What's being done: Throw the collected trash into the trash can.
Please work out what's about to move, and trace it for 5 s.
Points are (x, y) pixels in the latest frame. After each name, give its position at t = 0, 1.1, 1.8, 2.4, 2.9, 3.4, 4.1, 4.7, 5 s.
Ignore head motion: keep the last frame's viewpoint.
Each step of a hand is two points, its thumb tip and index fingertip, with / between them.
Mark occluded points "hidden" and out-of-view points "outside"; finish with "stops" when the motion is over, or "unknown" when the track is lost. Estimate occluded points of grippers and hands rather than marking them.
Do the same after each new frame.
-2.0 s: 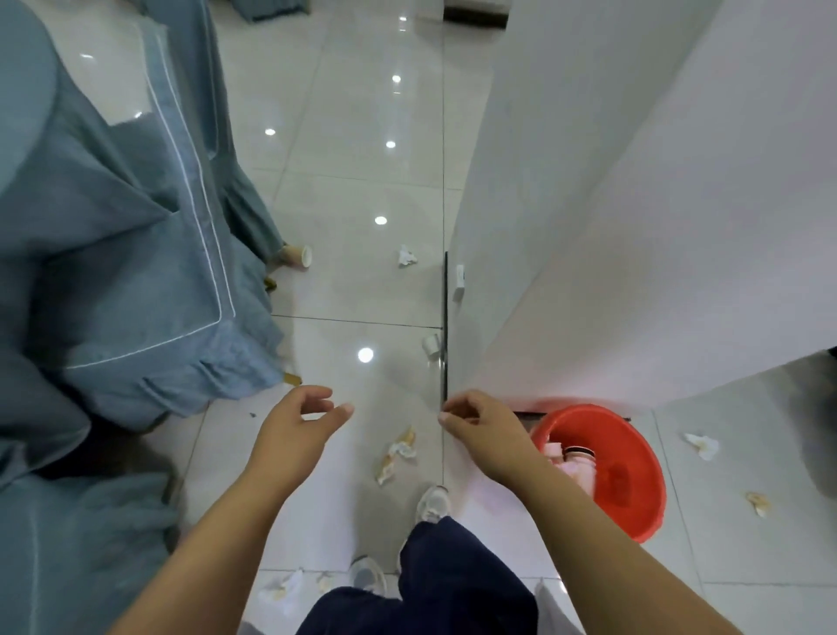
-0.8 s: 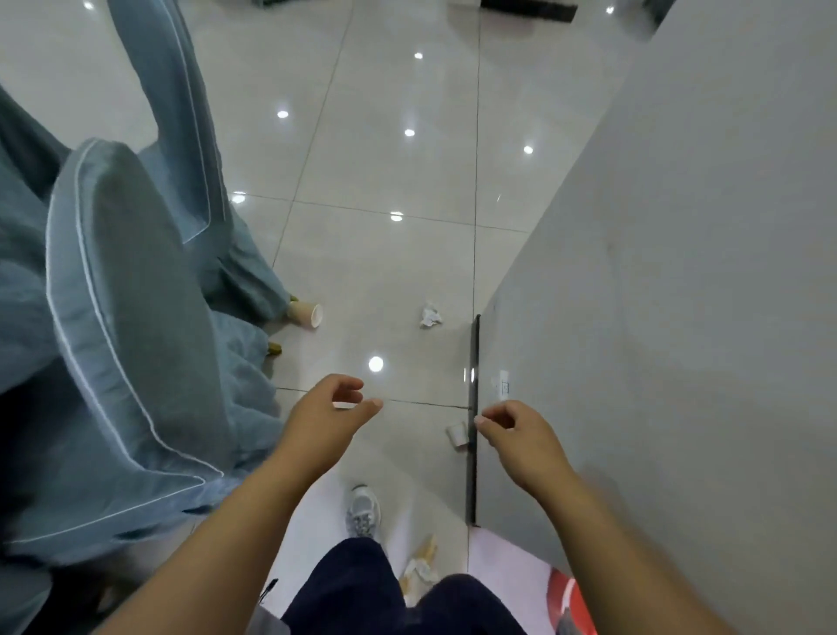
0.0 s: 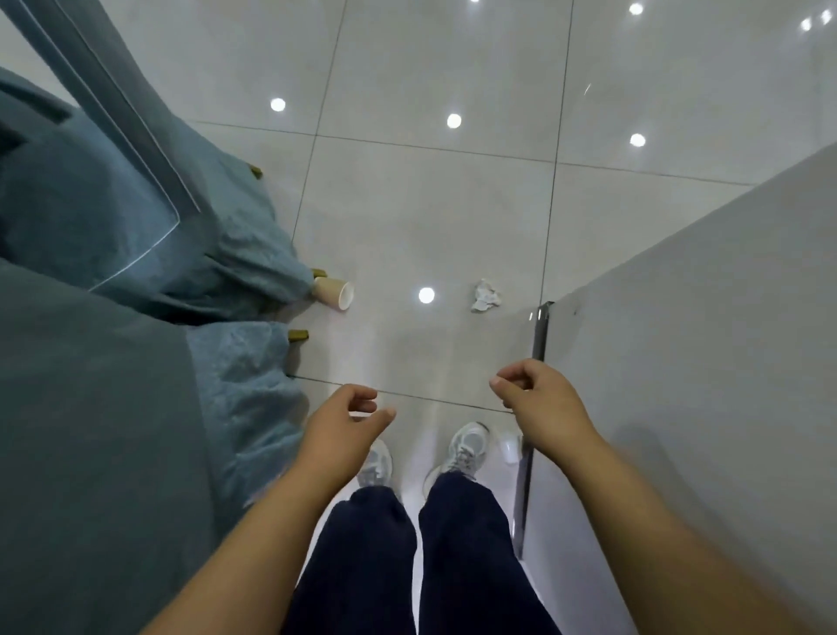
crumpled white tissue: (485, 297) (485, 297) (466, 314) (457, 332) (495, 359) (495, 368) (495, 381) (479, 352) (489, 344)
brown paper cup: (333, 293) (333, 293) (333, 293) (343, 293) (426, 313) (451, 343) (449, 341) (453, 336) (459, 335)
small white paper cup: (510, 448) (510, 448) (510, 448) (510, 448) (510, 448) (506, 442) (493, 370) (450, 337) (454, 339)
left hand: (391, 405)/(377, 390) (414, 295)/(407, 287) (391, 298)/(387, 276) (348, 304)/(359, 277) (423, 328)/(430, 295) (443, 356)/(460, 325) (446, 358)/(458, 323) (450, 352)/(460, 311) (458, 353)/(461, 311)
right hand: (491, 375)/(496, 375) (472, 324)/(477, 318) (464, 317)/(464, 310) (452, 332)/(452, 324) (487, 359)/(490, 355) (495, 433)/(497, 417) (490, 374)/(492, 373) (469, 345)/(468, 339) (473, 335)/(481, 343)

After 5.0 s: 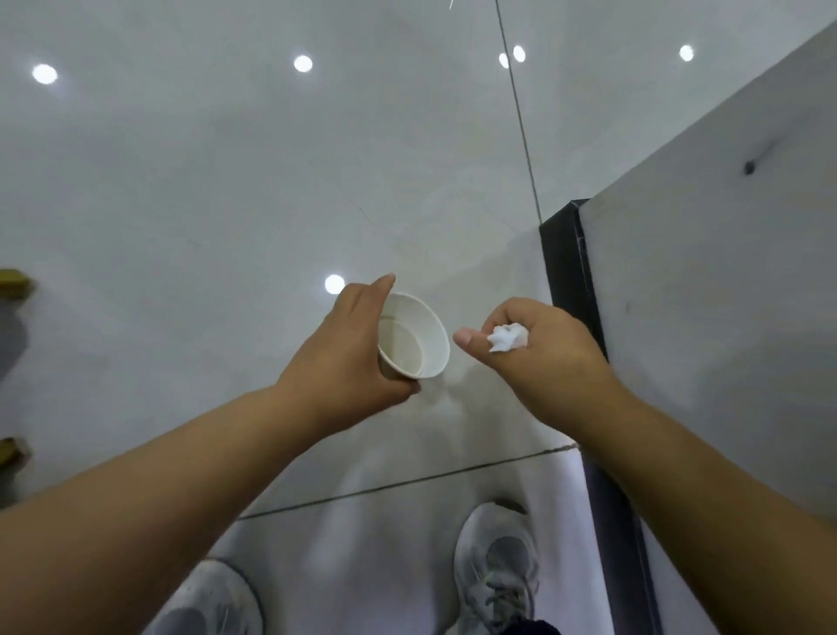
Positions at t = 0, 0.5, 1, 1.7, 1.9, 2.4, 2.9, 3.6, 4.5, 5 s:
crumpled white tissue: (507, 338) outside hidden hidden hidden hidden hidden outside hidden hidden
brown paper cup: (409, 336) hidden hidden hidden hidden hidden hidden hidden outside outside
small white paper cup: (399, 347) hidden hidden hidden hidden hidden hidden hidden outside outside
left hand: (423, 386)/(395, 269) outside/(322, 561) unknown
right hand: (456, 326)/(486, 342) (753, 535)/(713, 469) unknown

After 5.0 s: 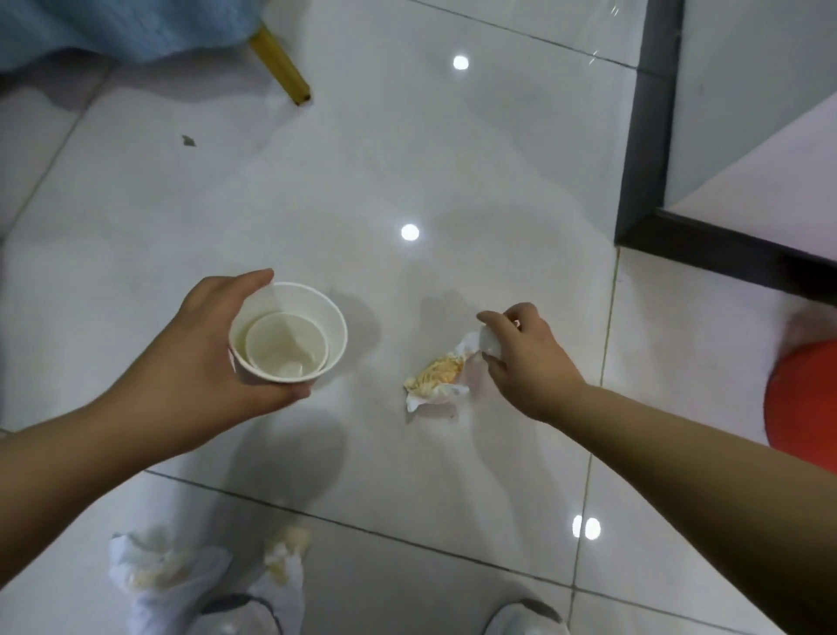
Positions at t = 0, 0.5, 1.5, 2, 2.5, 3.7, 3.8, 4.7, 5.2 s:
brown paper cup: (288, 334) (248, 370) (134, 429) (111, 381) (130, 366) (357, 288) (383, 262) outside outside
small white paper cup: (285, 346) (213, 406) (66, 480) (31, 432) (48, 410) (350, 284) (394, 249) outside hidden
small stained tissue: (490, 340) (474, 367) hidden hidden hidden hidden hidden hidden hidden
twisted stained tissue: (438, 377) (414, 414) hidden hidden hidden hidden hidden hidden hidden
white tissue with stained tip: (284, 570) (284, 570) (241, 543) (198, 525) (174, 484) hidden hidden hidden hidden
white tissue with orange streak: (163, 576) (163, 576) (163, 576) (163, 576) (163, 576) (500, 340) (533, 315) outside hidden
left hand: (311, 398)/(274, 268) (244, 460)/(199, 319) (111, 512)/(18, 417) (82, 457)/outside (96, 432)/outside (379, 329)/(335, 200) (420, 303)/(381, 160) outside unknown
right hand: (484, 351)/(478, 307) (424, 415)/(413, 391) (314, 518)/(286, 496) (229, 499)/(209, 483) (164, 592)/(123, 588) (506, 346)/(512, 323) (547, 325)/(554, 298) outside outside

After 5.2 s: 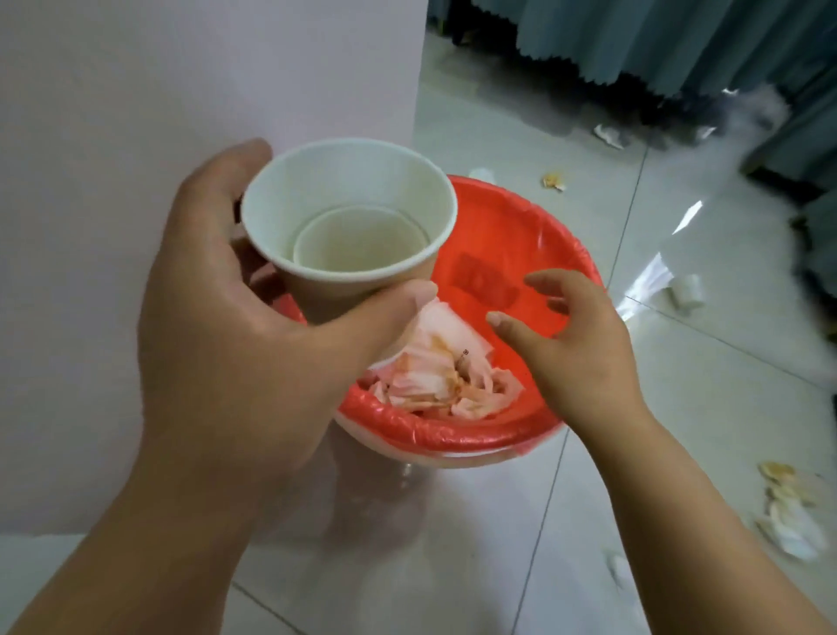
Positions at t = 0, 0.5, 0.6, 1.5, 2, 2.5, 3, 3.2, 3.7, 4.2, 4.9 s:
brown paper cup: (349, 249) (448, 383) (448, 383) (448, 383) hidden hidden hidden hidden hidden hidden hidden
left hand: (436, 290)/(289, 148) (480, 318)/(402, 201) (496, 320)/(463, 228) (825, 621)/outside outside outside outside outside outside outside outside
right hand: (488, 314)/(520, 272) (522, 309)/(542, 295) (531, 308)/(550, 300) outside outside outside outside outside outside outside outside

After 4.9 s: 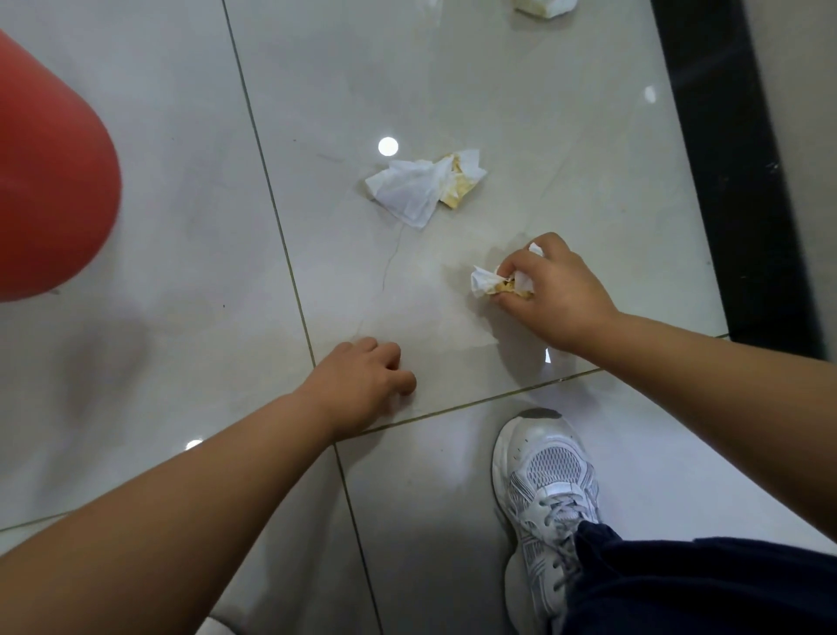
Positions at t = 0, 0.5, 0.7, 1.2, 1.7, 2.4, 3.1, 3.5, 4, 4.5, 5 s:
yellow-stained tissue: (502, 280) (495, 287) (492, 289) (494, 255) (545, 169) outside outside outside (494, 20) outside hidden
white tissue with yellow corner: (425, 186) (425, 186) (425, 186) (425, 186) (401, 185) hidden hidden hidden outside outside hidden
crumpled brown and white tissue: (545, 8) (545, 8) (545, 8) (545, 8) (545, 8) (545, 8) outside outside (513, 104) outside outside
left hand: (390, 411)/(405, 392) (364, 389)/(380, 376) (336, 346)/(352, 338) (380, 275)/(387, 247) (442, 216)/(446, 208) outside outside outside outside outside unknown
right hand: (495, 289)/(499, 274) (490, 298)/(491, 280) (485, 300)/(487, 282) (486, 265)/(490, 247) (538, 176)/(544, 164) outside outside (508, 6)/outside (517, 31)/(497, 6) outside unknown

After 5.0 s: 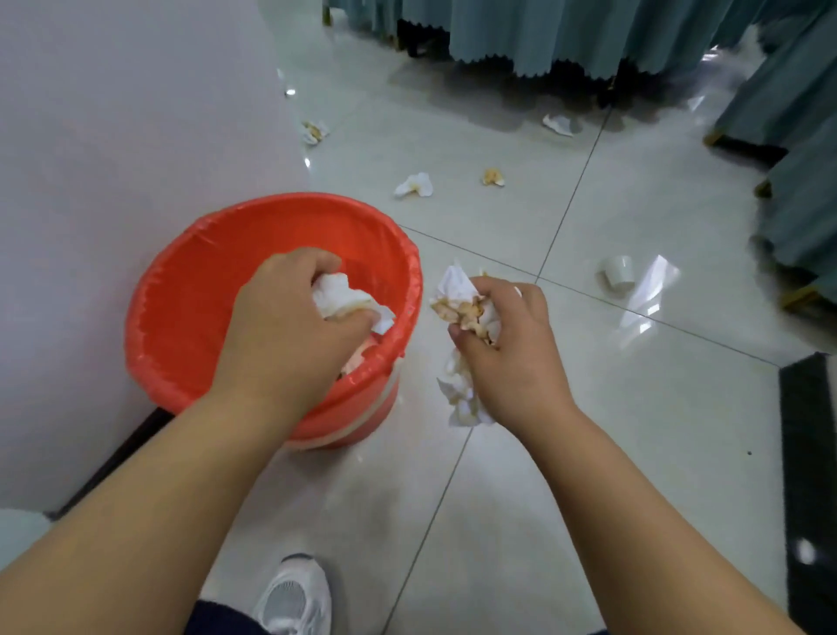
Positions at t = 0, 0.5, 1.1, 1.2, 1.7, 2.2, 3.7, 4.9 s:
crumpled brown and white tissue: (464, 380) (309, 274) hidden hidden hidden hidden hidden hidden
left hand: (376, 306)/(345, 250) (264, 310)/(242, 254) (84, 310)/(76, 260) outside unknown
right hand: (457, 324)/(457, 283) (294, 278)/(307, 212) (243, 217)/(256, 212) (165, 164)/(183, 162) unknown

